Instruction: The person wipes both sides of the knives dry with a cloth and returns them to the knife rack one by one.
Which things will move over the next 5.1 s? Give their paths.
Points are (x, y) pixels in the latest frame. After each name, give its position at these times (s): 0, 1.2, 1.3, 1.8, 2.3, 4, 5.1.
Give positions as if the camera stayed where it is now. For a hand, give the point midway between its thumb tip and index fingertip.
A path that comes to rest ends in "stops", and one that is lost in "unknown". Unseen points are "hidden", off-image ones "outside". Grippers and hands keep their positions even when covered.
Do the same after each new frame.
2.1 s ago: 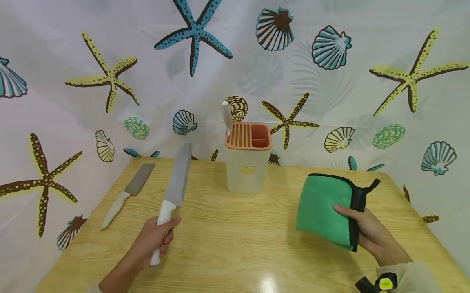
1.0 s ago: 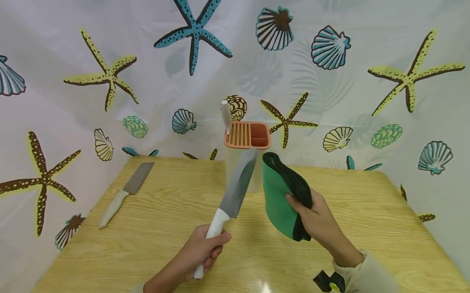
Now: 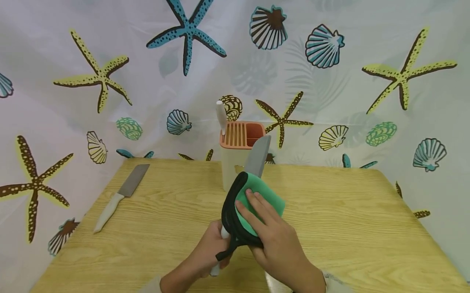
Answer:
white-handled kitchen knife with curved tip: (239, 200) (244, 203) (243, 199) (254, 203) (261, 212) (246, 199) (252, 208)
green cloth with black trim: (252, 209) (261, 203) (256, 208) (266, 195) (284, 166) (246, 212) (267, 177)
left hand: (241, 233) (247, 232) (243, 230) (255, 237) (256, 248) (246, 243) (248, 226)
right hand: (244, 215) (254, 208) (249, 215) (262, 200) (283, 172) (238, 218) (262, 182)

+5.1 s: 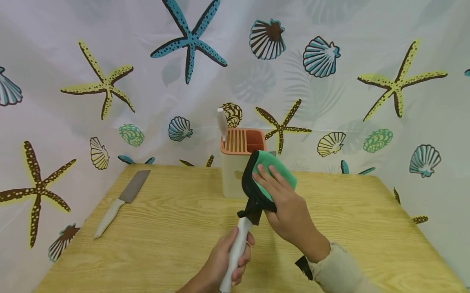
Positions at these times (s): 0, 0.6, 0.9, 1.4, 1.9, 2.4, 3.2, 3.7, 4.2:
white-handled kitchen knife with curved tip: (253, 212) (236, 197) (240, 199) (248, 203) (246, 196) (241, 194) (256, 206) (252, 203) (250, 195)
green cloth with black trim: (267, 181) (250, 206) (250, 197) (266, 163) (261, 176) (255, 206) (284, 160) (267, 191) (255, 217)
left hand: (248, 230) (241, 222) (246, 220) (248, 226) (246, 223) (248, 229) (258, 236) (252, 228) (246, 238)
right hand: (262, 186) (243, 214) (245, 202) (262, 165) (252, 182) (244, 212) (275, 166) (256, 195) (246, 223)

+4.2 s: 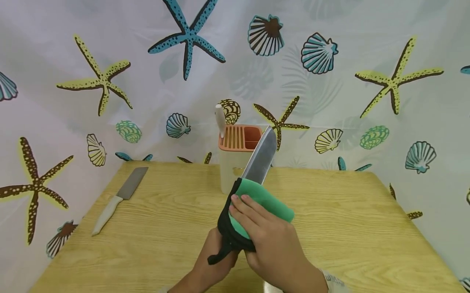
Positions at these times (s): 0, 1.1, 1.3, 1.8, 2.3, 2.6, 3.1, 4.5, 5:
white-handled kitchen knife with curved tip: (248, 191) (239, 190) (242, 187) (248, 182) (256, 180) (244, 175) (268, 185) (271, 183) (280, 201)
green cloth with black trim: (253, 213) (252, 197) (251, 204) (254, 213) (260, 198) (257, 213) (256, 237) (266, 203) (297, 170)
left hand: (244, 233) (251, 215) (247, 211) (249, 215) (256, 220) (248, 217) (254, 228) (262, 234) (268, 246)
right hand: (244, 219) (251, 196) (246, 211) (254, 219) (263, 204) (251, 221) (238, 251) (260, 197) (300, 159)

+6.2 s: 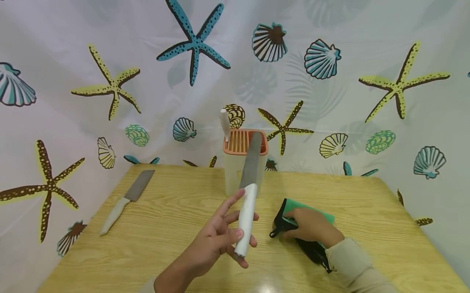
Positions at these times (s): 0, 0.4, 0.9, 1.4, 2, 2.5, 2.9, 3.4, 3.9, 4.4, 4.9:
white-handled kitchen knife with curved tip: (250, 179) (237, 169) (235, 164) (234, 162) (231, 159) (225, 144) (231, 132) (232, 133) (233, 138) (234, 141) (234, 142)
left hand: (247, 207) (241, 197) (236, 187) (232, 183) (228, 175) (227, 142) (236, 123) (238, 111) (238, 109) (238, 118) (238, 123)
right hand: (283, 218) (271, 173) (262, 154) stops

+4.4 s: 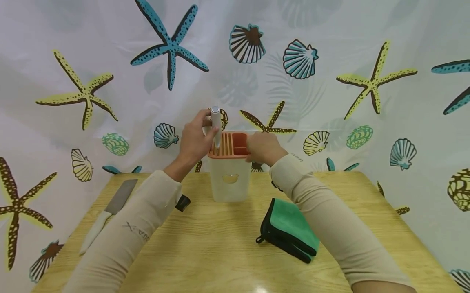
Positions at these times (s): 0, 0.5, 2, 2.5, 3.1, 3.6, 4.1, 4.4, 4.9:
green cloth with black trim: (290, 229) (290, 229) (290, 229) (292, 226) (292, 224) (292, 224) (291, 224) (292, 223) (293, 220)
left hand: (220, 121) (220, 126) (132, 216) (95, 243) (100, 236) (103, 233) (106, 235) (113, 232) (119, 220)
right hand: (250, 156) (250, 156) (275, 205) (274, 223) (278, 221) (278, 219) (277, 221) (278, 217) (280, 206)

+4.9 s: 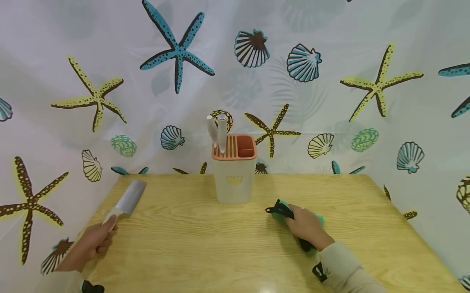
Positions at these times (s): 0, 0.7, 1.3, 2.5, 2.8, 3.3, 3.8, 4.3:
cream-handled square-tipped cleaver: (122, 208) (138, 197) (157, 205) (217, 220) (231, 221) (233, 220) (238, 223) (243, 231)
green cloth with black trim: (297, 222) (291, 214) (280, 216) (270, 204) (248, 203) (254, 215) (260, 195) (268, 186)
left hand: (126, 220) (139, 209) (169, 228) (225, 250) (238, 251) (244, 242) (245, 252) (247, 261)
right hand: (284, 208) (288, 198) (279, 200) (269, 187) (256, 202) (247, 220) (256, 200) (264, 192)

